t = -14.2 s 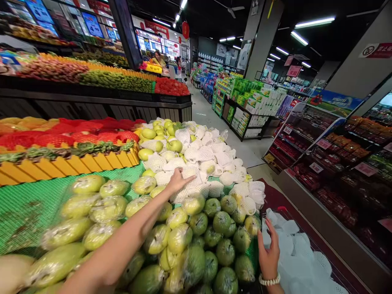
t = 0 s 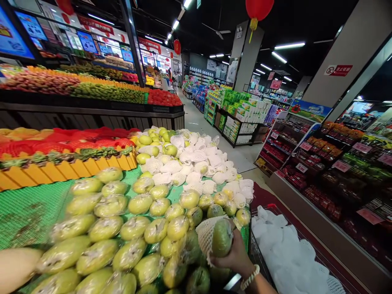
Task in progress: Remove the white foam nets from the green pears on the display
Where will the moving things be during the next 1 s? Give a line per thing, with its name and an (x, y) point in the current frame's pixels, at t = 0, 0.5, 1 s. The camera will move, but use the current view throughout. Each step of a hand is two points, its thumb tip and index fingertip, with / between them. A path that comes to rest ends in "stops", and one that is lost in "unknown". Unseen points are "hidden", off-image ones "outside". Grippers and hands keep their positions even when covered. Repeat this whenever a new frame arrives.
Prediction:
green pear in clear wrap: (220, 237) (186, 253) (165, 253)
white foam net: (207, 237) (177, 263) (182, 247)
right hand: (209, 259)/(220, 219) (177, 291)/(188, 237) (189, 261)/(184, 235)

